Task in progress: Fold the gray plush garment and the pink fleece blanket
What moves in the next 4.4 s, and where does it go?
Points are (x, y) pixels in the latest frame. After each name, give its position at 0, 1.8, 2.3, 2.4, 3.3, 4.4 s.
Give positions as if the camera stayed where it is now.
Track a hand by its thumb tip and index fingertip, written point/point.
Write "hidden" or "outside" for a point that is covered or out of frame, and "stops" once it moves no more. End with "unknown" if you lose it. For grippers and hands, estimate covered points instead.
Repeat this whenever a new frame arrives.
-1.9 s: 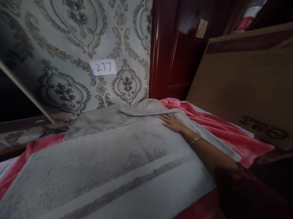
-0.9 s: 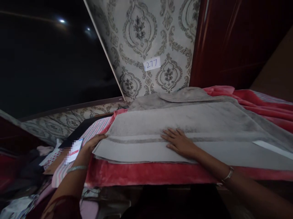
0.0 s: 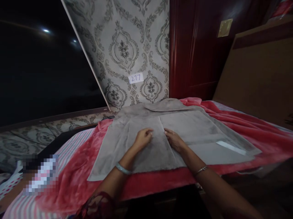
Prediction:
gray plush cloth: (176, 141) (173, 144) (169, 145) (168, 146) (149, 149) (152, 151)
left hand: (151, 134)/(153, 131) (136, 137)/(131, 131) (136, 140)/(131, 131) (137, 143)/(130, 131) (99, 158)/(101, 152) (131, 132)/(131, 127)
right hand: (163, 132)/(161, 129) (157, 126)/(154, 120) (150, 123)/(149, 119) (150, 123)/(150, 119) (123, 127)/(123, 125) (129, 154)/(127, 144)

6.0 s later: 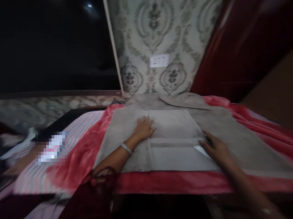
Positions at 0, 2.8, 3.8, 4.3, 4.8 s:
gray plush cloth: (153, 139) (133, 138) (133, 135) (171, 138) (169, 138)
right hand: (202, 141)/(202, 131) (154, 133)/(154, 126) (152, 128)/(151, 115) (192, 135)/(189, 123) (158, 154)/(152, 138)

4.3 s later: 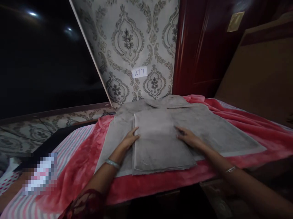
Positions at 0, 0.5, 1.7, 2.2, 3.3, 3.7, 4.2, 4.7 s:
left hand: (140, 132)/(137, 123) (148, 131)/(150, 125) (152, 120)/(150, 114) (168, 120)/(171, 116) (148, 121)/(149, 116) (148, 121)/(148, 115) (170, 122)/(172, 116) (171, 123)/(171, 117)
right hand: (176, 132)/(173, 122) (149, 156)/(142, 143) (161, 179)/(148, 174) (155, 160)/(144, 148) (142, 174)/(130, 169) (147, 181)/(131, 171) (161, 168)/(151, 153) (167, 191)/(154, 171)

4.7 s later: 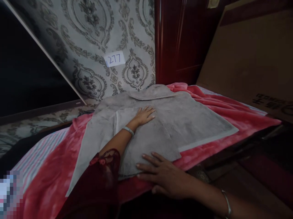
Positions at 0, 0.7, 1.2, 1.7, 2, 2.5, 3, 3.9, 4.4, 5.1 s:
gray plush cloth: (143, 139) (143, 139) (144, 138) (142, 138) (141, 139) (147, 137) (143, 130) (145, 136) stops
left hand: (154, 117)/(155, 110) (128, 127)/(128, 120) (119, 126)/(115, 121) unknown
right hand: (151, 196)/(136, 177) (135, 202)/(120, 184) (170, 135)/(168, 126) (150, 138)/(146, 130) (114, 136)/(120, 126) (127, 121)/(124, 109) (160, 113)/(153, 104) (159, 120)/(157, 110) unknown

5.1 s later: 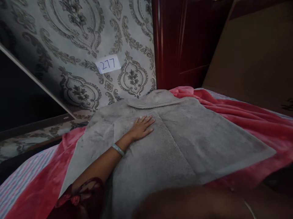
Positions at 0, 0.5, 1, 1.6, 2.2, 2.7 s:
left hand: (153, 129)/(155, 120) (151, 127)/(156, 122) (136, 135)/(141, 128) (121, 144)/(121, 135) (117, 148)/(110, 136) (119, 146)/(112, 135)
right hand: outside/(124, 217) (168, 215)/(147, 188) (145, 200)/(131, 175) (172, 158)/(164, 139) (165, 136)/(166, 122) (164, 135)/(162, 128)

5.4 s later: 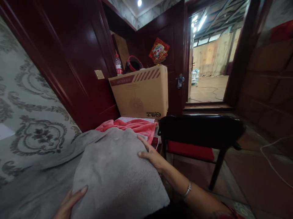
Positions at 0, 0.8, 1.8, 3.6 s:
gray plush cloth: (117, 176) (192, 117) (199, 125) (186, 130)
right hand: (139, 155)/(137, 136) (212, 107)/(216, 94) (216, 116)/(216, 103) unknown

